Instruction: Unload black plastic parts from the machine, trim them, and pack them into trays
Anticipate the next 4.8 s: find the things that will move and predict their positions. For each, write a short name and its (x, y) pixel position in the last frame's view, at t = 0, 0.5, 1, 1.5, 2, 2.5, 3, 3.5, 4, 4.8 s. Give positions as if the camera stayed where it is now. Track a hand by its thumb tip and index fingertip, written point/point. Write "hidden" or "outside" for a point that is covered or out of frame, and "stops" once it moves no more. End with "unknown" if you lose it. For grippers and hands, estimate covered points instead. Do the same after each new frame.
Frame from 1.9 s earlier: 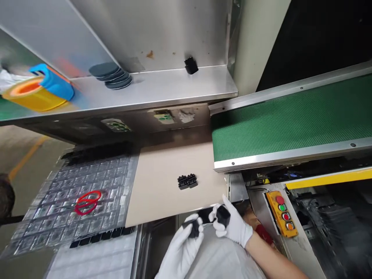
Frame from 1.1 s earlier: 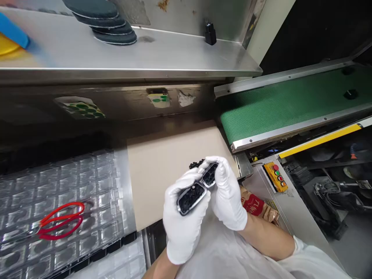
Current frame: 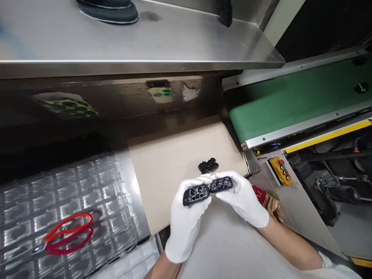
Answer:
black plastic housing: (196, 195) (205, 205) (205, 195) (206, 190) (216, 188) (230, 188) (227, 186) (224, 188) (219, 185) (218, 197)
black plastic housing: (221, 184) (231, 191) (236, 187) (233, 180) (239, 180) (256, 177) (253, 179) (248, 183) (237, 188) (246, 197)
left hand: (214, 192)/(204, 186) (219, 201)/(210, 195) (219, 196)/(211, 185) (214, 189)/(214, 185) (226, 192)/(209, 173) (241, 189)/(224, 173) (246, 191)/(222, 172) (228, 186)/(226, 168) (220, 191)/(222, 163) (224, 198)/(213, 169)
right hand: (214, 195)/(216, 177) (222, 203)/(228, 183) (231, 197)/(232, 179) (239, 181)/(232, 172) (243, 194)/(244, 169) (256, 180)/(270, 162) (256, 185)/(260, 161) (240, 185)/(257, 162) (233, 195)/(244, 166) (240, 202)/(248, 171)

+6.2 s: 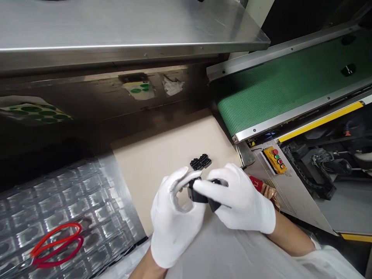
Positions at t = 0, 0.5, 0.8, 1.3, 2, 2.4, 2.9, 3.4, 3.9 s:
black plastic housing: (198, 191) (194, 196) (186, 196) (195, 193) (186, 193) (187, 185) (202, 183) (201, 190) (202, 197)
black plastic housing: (216, 194) (222, 197) (232, 181) (222, 174) (202, 145) (202, 153) stops
thin metal trimming knife: (240, 156) (240, 156) (240, 156) (240, 156) (240, 156) (240, 156) (237, 150) (225, 179) (214, 195)
left hand: (194, 188)/(191, 172) (196, 193)/(180, 174) (186, 188)/(168, 169) (200, 194)/(197, 181) (199, 197)/(200, 187) (201, 185)/(200, 183) (215, 182)/(211, 179) (210, 189)/(207, 178) (209, 199)/(208, 188)
right hand: (216, 193)/(192, 188) (230, 201)/(197, 200) (232, 185)/(221, 172) (221, 181)/(218, 164) (200, 147)/(197, 141) (221, 150)/(217, 148) (236, 152)/(238, 152) (228, 180)/(226, 178) (218, 203)/(218, 210)

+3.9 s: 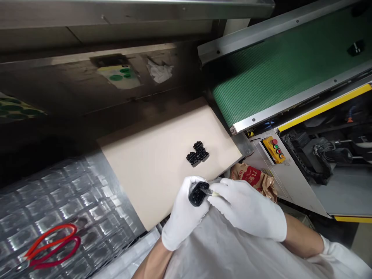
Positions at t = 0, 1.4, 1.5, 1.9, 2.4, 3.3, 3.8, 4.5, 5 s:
black plastic housing: (198, 194) (196, 196) (195, 195) (216, 184) (225, 188) (216, 180) (213, 198) (224, 184) (212, 187)
thin metal trimming knife: (212, 193) hidden hidden hidden hidden (263, 191) (245, 189) (256, 170) (223, 187)
left hand: (206, 196)/(204, 184) (201, 195)/(203, 187) (200, 195)/(203, 189) (215, 186)/(217, 184) (222, 186)/(225, 188) (234, 188)/(226, 180) (234, 197)/(231, 185) (247, 192)/(235, 177) (224, 190)/(220, 175)

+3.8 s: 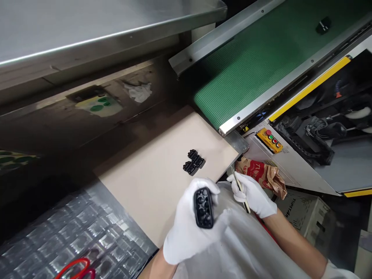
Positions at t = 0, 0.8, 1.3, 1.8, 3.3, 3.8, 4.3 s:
black plastic housing: (203, 208) (210, 193) (201, 197) (206, 190) (208, 197) (209, 199) (206, 191)
thin metal trimming knife: (240, 189) (242, 171) (207, 198) hidden hidden hidden hidden
left hand: (225, 202)/(218, 191) (235, 196)/(219, 183) (215, 196)/(207, 183) (209, 191)/(210, 186) (228, 200)/(214, 193) (219, 197)/(217, 189) (211, 190)/(212, 186)
right hand: (234, 172)/(229, 179) (244, 173)/(240, 185) (225, 201)/(225, 208) unknown

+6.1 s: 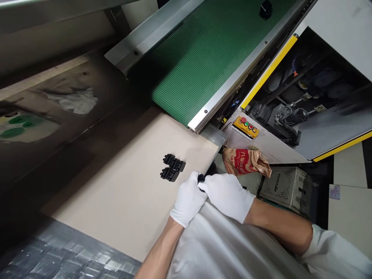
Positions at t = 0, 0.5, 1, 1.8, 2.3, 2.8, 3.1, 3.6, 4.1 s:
black plastic housing: (201, 181) (191, 186) (182, 202) (184, 203) (183, 194) (181, 195) (138, 188) (156, 165) (158, 170)
thin metal trimming knife: hidden (224, 182) (223, 187) (189, 203) (188, 192) (195, 191) (221, 162) (198, 139) (203, 144)
left hand: (200, 185)/(202, 182) (205, 186)/(194, 186) (203, 202)/(190, 196) (190, 203)/(191, 194) (185, 197)/(185, 192) (191, 192)/(186, 188) (156, 183)/(145, 180) (161, 159)/(155, 163) (156, 178)/(154, 175)
right hand: (206, 186)/(208, 191) (209, 166)/(209, 190) (208, 171)/(206, 196) (210, 208)/(208, 211) (198, 199)/(198, 205) (208, 196)/(206, 203) (221, 161)/(225, 168) (204, 145)/(201, 142) (209, 157)/(206, 152)

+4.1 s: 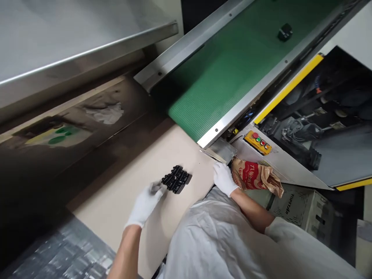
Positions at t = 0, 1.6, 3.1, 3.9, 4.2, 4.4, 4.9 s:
black plastic housing: hidden hidden (329, 107) (328, 127) (267, 161) (215, 191) (137, 211)
black plastic housing: hidden hidden (348, 122) outside (299, 141) (255, 164) (147, 197)
left hand: (165, 189)/(163, 184) (280, 150)/(272, 152) (333, 115)/(331, 113) (342, 130)/(329, 132) unknown
right hand: (217, 172)/(214, 166) (312, 151)/(308, 150) (338, 120)/(339, 120) (369, 112)/(371, 112) (297, 141)/(295, 145) (253, 170)/(255, 168) (149, 200)/(149, 197)

